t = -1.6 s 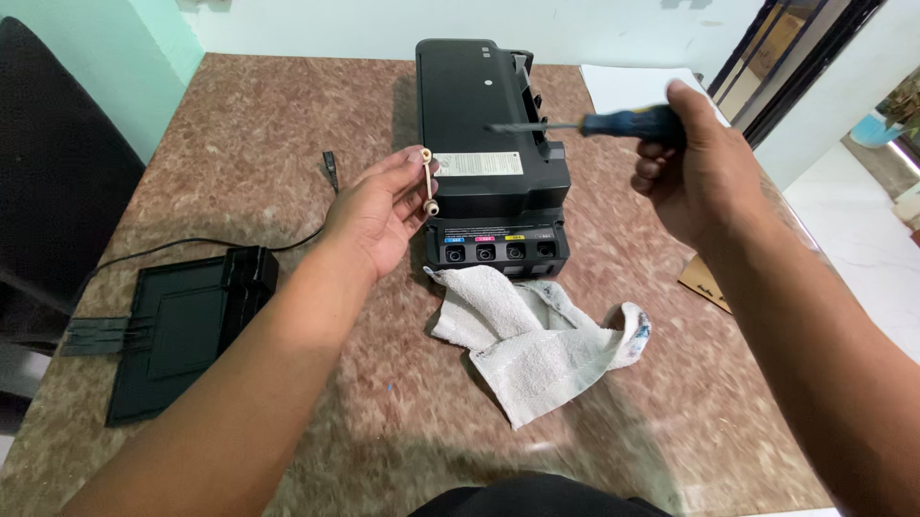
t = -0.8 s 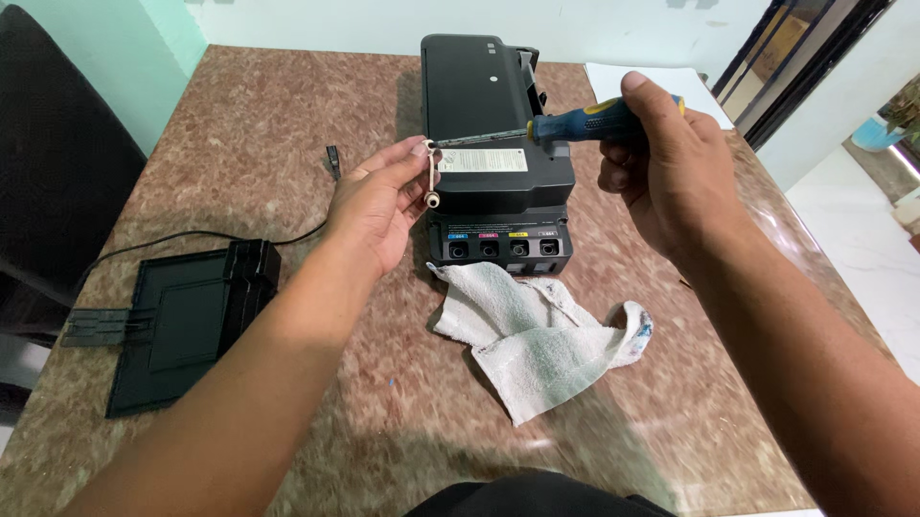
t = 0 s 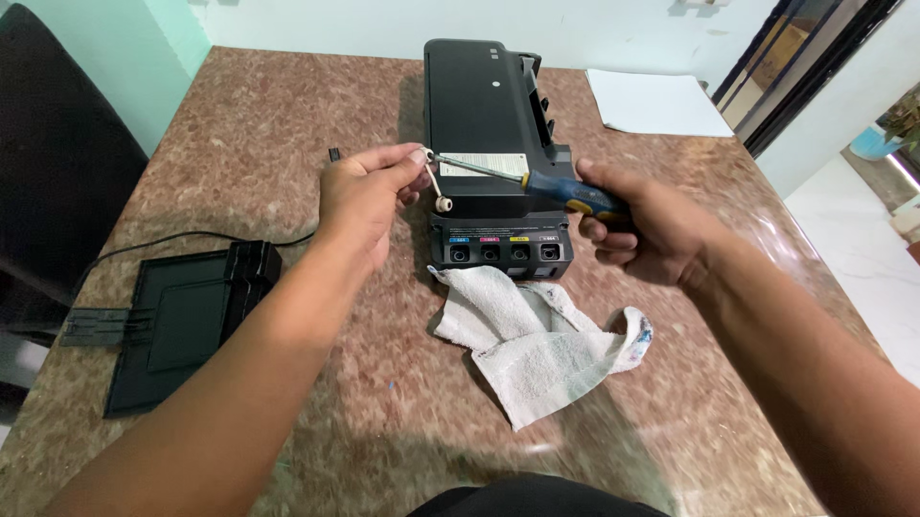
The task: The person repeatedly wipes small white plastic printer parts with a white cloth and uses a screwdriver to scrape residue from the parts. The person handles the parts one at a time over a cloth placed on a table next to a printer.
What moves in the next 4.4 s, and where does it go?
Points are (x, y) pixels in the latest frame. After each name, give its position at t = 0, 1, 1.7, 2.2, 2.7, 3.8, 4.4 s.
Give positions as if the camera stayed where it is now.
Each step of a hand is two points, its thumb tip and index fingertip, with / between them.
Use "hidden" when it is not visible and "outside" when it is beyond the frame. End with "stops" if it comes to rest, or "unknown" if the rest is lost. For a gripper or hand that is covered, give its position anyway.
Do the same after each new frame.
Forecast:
blue-handled screwdriver: (543, 185) (525, 183) (533, 177) (532, 189) (521, 189) (524, 137) (518, 142)
small white plastic link part: (436, 181) (416, 181) (426, 168) (437, 158) (419, 171) (432, 142) (424, 151)
left hand: (419, 157)/(425, 151) (410, 159)/(409, 151) (420, 144)/(421, 136) (415, 136)/(418, 130) (415, 157)/(416, 150) (420, 123)/(421, 119) (423, 133)/(421, 130)
right hand: (587, 162)/(573, 204) (554, 196)/(557, 209) (552, 192)/(552, 197) (561, 174)/(538, 219) (542, 195)/(550, 216) (538, 133)/(554, 152) (517, 157)/(531, 142)

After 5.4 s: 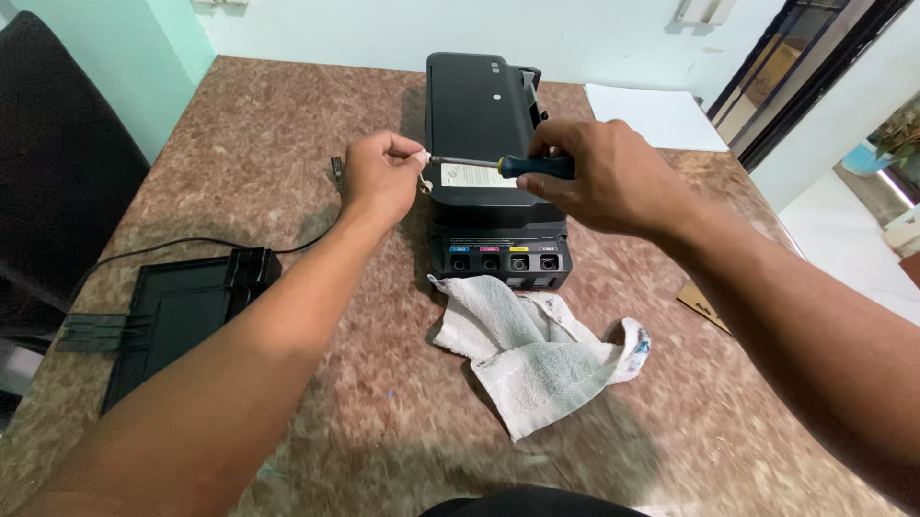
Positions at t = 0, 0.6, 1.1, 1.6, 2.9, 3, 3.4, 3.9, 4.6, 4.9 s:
small white plastic link part: (421, 174) (431, 161) (433, 165) (428, 174) (426, 156) (428, 165) (426, 173) (425, 151) (424, 163) (422, 164)
left hand: (421, 158)/(419, 158) (409, 145)/(411, 141) (413, 149)/(413, 143) (416, 155)/(418, 150) (424, 151)/(422, 150) (426, 163)/(424, 166) (405, 156)/(407, 151) (406, 141)/(402, 137) stops
right hand: (531, 183)/(541, 178) (551, 159)/(552, 179) (537, 171)/(550, 182) (538, 174)/(545, 182) (526, 189)/(542, 189) (528, 194)/(542, 195) (534, 162)/(524, 190) (514, 179)/(519, 195) (516, 187)/(531, 191) (527, 170)/(532, 187)

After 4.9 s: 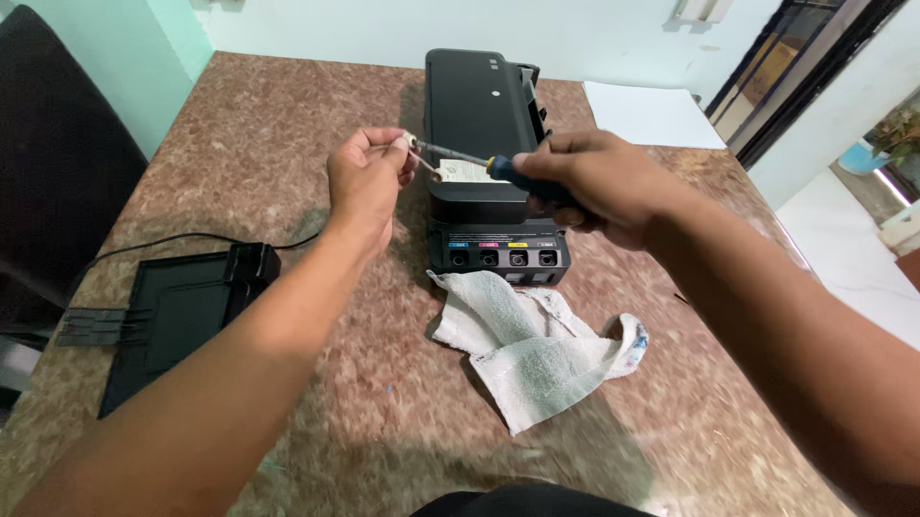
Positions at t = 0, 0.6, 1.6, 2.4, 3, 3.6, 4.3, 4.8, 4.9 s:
blue-handled screwdriver: (506, 168) (476, 174) (649, 242) (648, 258) (635, 228) stops
small white plastic link part: (421, 159) (404, 157) (426, 190) (426, 200) (434, 205) (487, 205) (492, 214) stops
white cloth: (532, 348) (532, 348) (532, 348) (532, 348) (535, 349) (524, 305) stops
left hand: (406, 138)/(405, 134) (388, 138)/(389, 136) (414, 174)/(415, 173) (414, 180)/(414, 180) (422, 182)/(425, 181) (483, 177)/(489, 179) (489, 189)/(494, 192) stops
right hand: (526, 165)/(531, 182) (495, 179)/(502, 194) (638, 253)/(653, 260) (636, 253)/(664, 250) (606, 294)/(591, 291) (499, 180)/(498, 184) (514, 183)/(498, 194) (500, 186)/(498, 197) (502, 187)/(499, 201)

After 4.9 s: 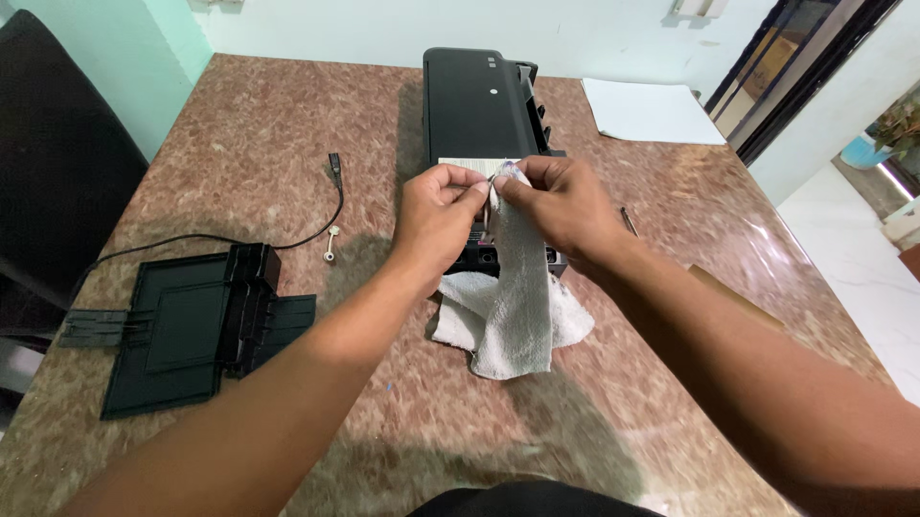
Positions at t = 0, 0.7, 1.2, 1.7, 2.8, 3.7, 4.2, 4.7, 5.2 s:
small white plastic link part: (486, 210) (477, 198) (484, 204) (490, 208) (485, 205) (501, 175) (504, 180) (510, 170) (483, 166)
left hand: (484, 186)/(486, 185) (469, 171)/(473, 170) (484, 174)/(489, 169) (497, 179)/(500, 174) (489, 177)/(490, 173) (492, 176)/(495, 168) (504, 182)/(502, 191) (504, 167)/(504, 166) (466, 160)/(473, 162)
right hand: (500, 182)/(497, 196) (513, 182)/(497, 193) (508, 185)/(497, 198) (521, 188)/(508, 204) (500, 200)/(514, 185) (514, 178)/(511, 188) (512, 197)/(525, 193) (524, 168)/(522, 181) (517, 161)/(504, 167)

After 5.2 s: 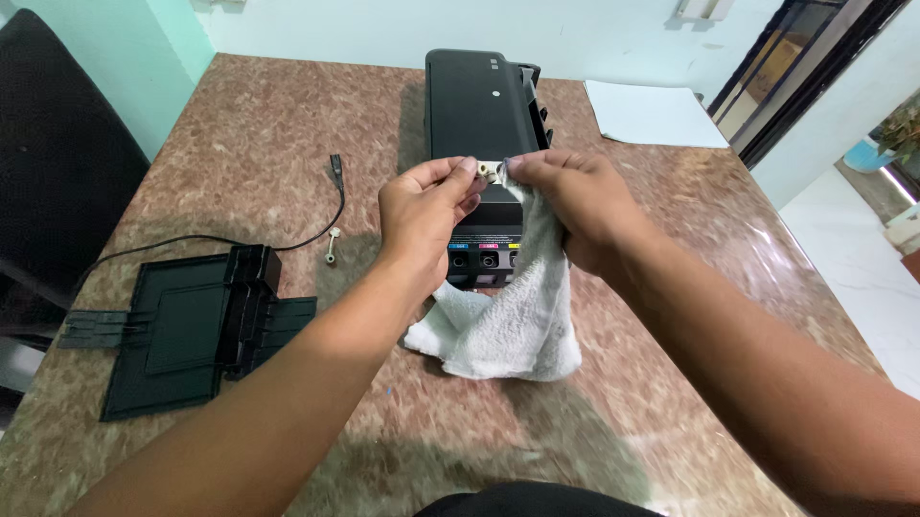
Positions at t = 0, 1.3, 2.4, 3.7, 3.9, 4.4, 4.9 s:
small white plastic link part: (483, 171) (500, 170) (468, 165) (470, 180) (474, 185) (472, 181) (460, 180)
left hand: (467, 165)/(473, 167) (491, 176)/(492, 185) (482, 171)/(485, 176) (474, 177)/(477, 181) (477, 182)/(481, 185) (478, 176)/(481, 181) (473, 171)/(472, 175)
right hand: (517, 166)/(505, 171) (511, 192)/(514, 194) (511, 185)/(508, 184) (525, 165)/(518, 165) (516, 161)/(516, 159) (512, 178)/(513, 170) (500, 189)/(499, 180)

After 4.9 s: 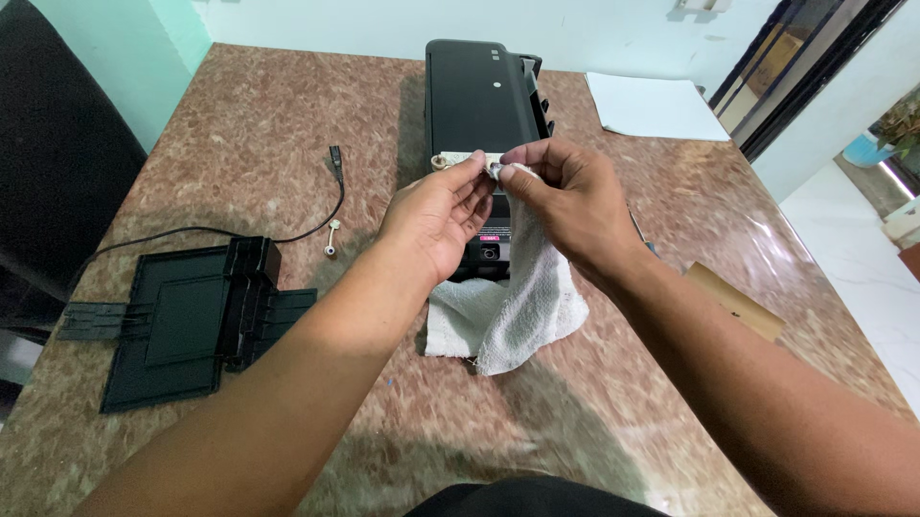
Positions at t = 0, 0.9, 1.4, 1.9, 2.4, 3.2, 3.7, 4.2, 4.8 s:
small white plastic link part: (463, 165) (470, 169) (469, 169) (466, 174) (466, 164) (461, 174) (459, 177) (470, 186) (491, 165)
white cloth: (529, 294) (528, 296) (529, 296) (519, 296) (517, 294) (518, 295) (516, 296) (519, 310) (520, 294)
left hand: (477, 157)/(475, 160) (483, 169)/(488, 164) (486, 169)/(491, 163) (493, 166)/(494, 156) (479, 161)/(481, 159) (486, 168)/(489, 161) (486, 169)/(489, 162) (497, 180)/(502, 177) (481, 167)/(486, 162)
right hand: (505, 174)/(504, 165) (513, 169)/(512, 168) (510, 177)/(516, 173) (514, 172)/(502, 186) (524, 157)/(509, 167) (505, 168)/(509, 180) (507, 168)/(502, 180) (512, 181)/(512, 194) (522, 159)/(508, 157)

